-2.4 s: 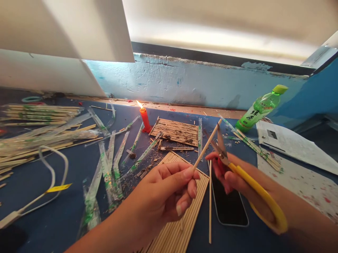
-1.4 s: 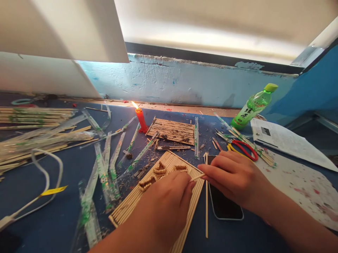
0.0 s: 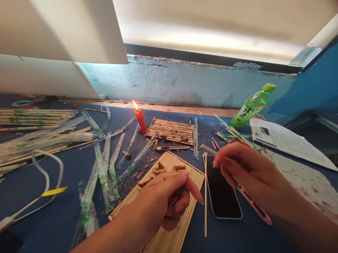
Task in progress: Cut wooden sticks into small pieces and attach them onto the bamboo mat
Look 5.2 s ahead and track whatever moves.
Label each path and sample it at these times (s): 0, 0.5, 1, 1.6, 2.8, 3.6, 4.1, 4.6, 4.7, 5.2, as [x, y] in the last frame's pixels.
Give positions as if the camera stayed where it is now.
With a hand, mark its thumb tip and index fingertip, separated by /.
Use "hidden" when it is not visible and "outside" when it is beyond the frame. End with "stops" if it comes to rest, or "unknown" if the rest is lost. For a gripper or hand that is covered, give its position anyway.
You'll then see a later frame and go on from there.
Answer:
thin wooden stick: [210, 150] [292, 171] [282, 174] [287, 176] [230, 174] [203, 172] stops
left hand: [189, 174]/[201, 202] [206, 188]/[213, 228] [210, 194]/[215, 231] [215, 199]/[220, 234] [198, 179]/[199, 177] [205, 192]/[206, 215] [210, 190]/[207, 203] [207, 196]/[207, 211] [206, 195]/[207, 211] [204, 186]/[207, 211]
right hand: [225, 160]/[218, 163] [275, 166]/[273, 180] [273, 170]/[269, 182] [273, 175]/[267, 184] [224, 169]/[224, 177] [195, 172]/[200, 183] [197, 172]/[201, 183] [193, 175]/[197, 184] [194, 175]/[198, 184] [192, 172]/[198, 183]

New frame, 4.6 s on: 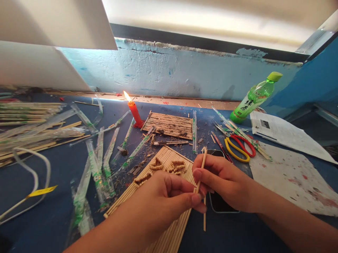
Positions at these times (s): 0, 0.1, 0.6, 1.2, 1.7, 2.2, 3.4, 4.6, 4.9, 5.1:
scissors with yellow and red handles: [236, 144] [236, 144] [236, 144] [236, 144] [232, 142] [223, 179] [200, 192] [208, 193] stops
thin wooden stick: [201, 171] [201, 171] [201, 170] [202, 166] [195, 156] [183, 141] [194, 150] [194, 151] [197, 154] [197, 154]
left hand: [207, 194]/[206, 208] [206, 193]/[206, 209] [204, 184]/[207, 209] [201, 188]/[202, 212] [192, 176]/[193, 197] [180, 160]/[182, 172] [172, 169]/[181, 178] [185, 163]/[180, 188] [188, 163]/[182, 188] [188, 165]/[185, 187]
right hand: [193, 172]/[197, 181] [193, 172]/[197, 181] [192, 169]/[197, 180] [218, 146]/[212, 146] [232, 144]/[230, 133] [217, 196]/[201, 160] [195, 203]/[183, 169] [194, 200]/[181, 183] [193, 203]/[176, 179] [193, 203]/[177, 183]

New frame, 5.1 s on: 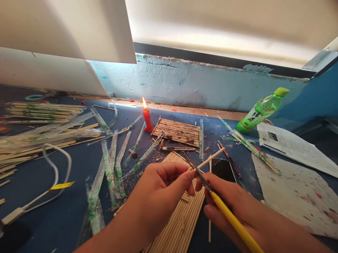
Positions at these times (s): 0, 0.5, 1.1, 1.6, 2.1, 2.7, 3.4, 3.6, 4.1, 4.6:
left hand: [200, 170]/[196, 191] [201, 173]/[199, 190] [196, 165]/[197, 188] [200, 169]/[199, 192] [201, 176]/[202, 190] [201, 176]/[202, 192] [202, 176]/[201, 194] [201, 176]/[201, 193] [202, 180]/[201, 194] [202, 169]/[202, 187]
right hand: [204, 208]/[187, 187] [200, 210]/[193, 196] [206, 208]/[198, 200] [203, 211]/[198, 199] [204, 209]/[187, 186] [204, 212]/[191, 191] [206, 214]/[190, 187] [206, 211]/[191, 184] [205, 210]/[189, 187] [202, 210]/[195, 197]

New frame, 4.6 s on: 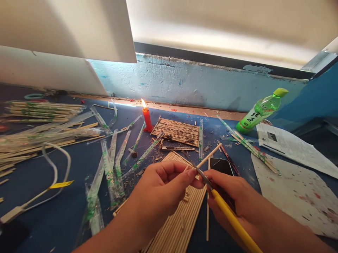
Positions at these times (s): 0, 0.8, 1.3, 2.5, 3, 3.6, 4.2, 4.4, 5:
scissors with yellow and red handles: [219, 199] [218, 201] [218, 202] [219, 201] [245, 183] [246, 168] [247, 155] stops
thin wooden stick: [208, 157] [206, 165] [207, 162] [206, 158] [203, 148] [204, 158] [204, 180] [204, 173] [208, 173]
left hand: [202, 168]/[202, 186] [202, 172]/[199, 189] [204, 172]/[200, 190] [199, 168]/[195, 193] [195, 165]/[191, 183] [196, 171]/[193, 188] [193, 183]/[194, 199] [191, 182]/[192, 201] [200, 179]/[201, 201]
right hand: [201, 209]/[195, 196] [204, 212]/[194, 195] [207, 210]/[199, 205] [206, 207]/[195, 197] [218, 177]/[212, 178] unknown

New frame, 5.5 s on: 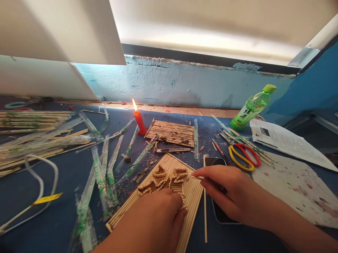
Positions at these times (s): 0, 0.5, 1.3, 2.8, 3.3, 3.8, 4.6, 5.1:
scissors with yellow and red handles: [240, 152] [240, 152] [240, 152] [240, 152] [240, 152] [240, 152] [237, 150] [236, 142]
thin wooden stick: [199, 177] [197, 180] [202, 183] [199, 200] [199, 190] [198, 189] [201, 175] [196, 164]
left hand: [189, 205]/[187, 230] [186, 184]/[183, 205] [178, 196]/[165, 224] [201, 189]/[205, 224] [201, 191]/[200, 202] [202, 201]/[202, 197] [196, 183]/[192, 186] [190, 174]/[188, 177]
right hand: [205, 186]/[192, 180] [204, 186]/[192, 183] [203, 187]/[201, 189] [202, 202]/[195, 205] [202, 194]/[194, 195] [203, 193]/[194, 192] [235, 149]/[234, 141] [233, 147]/[234, 137]

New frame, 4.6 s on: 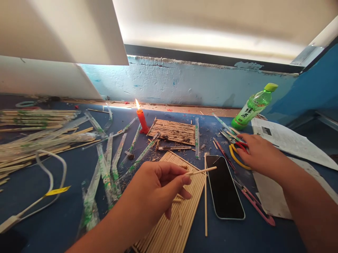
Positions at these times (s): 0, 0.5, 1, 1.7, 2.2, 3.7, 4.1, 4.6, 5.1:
scissors with yellow and red handles: [238, 148] [237, 140] [219, 186] [206, 195] [208, 196] [206, 197] [206, 195] [206, 197] [207, 198]
thin wooden stick: [201, 171] [196, 159] [183, 139] [198, 155] [197, 157] [195, 161] stops
left hand: [196, 178]/[192, 181] [190, 169]/[188, 172] [176, 153]/[175, 155] [185, 172]/[191, 169] [188, 173]/[192, 172] [189, 174]/[191, 193] [179, 176]/[184, 194] [186, 167]/[187, 189] [187, 171]/[191, 190]
right hand: [235, 147]/[234, 139] [233, 145]/[235, 136] [212, 213]/[197, 166] [199, 218]/[183, 173] [204, 207]/[196, 200] [201, 218]/[178, 185] [201, 212]/[188, 197] [196, 208]/[189, 196] [200, 210]/[195, 202]

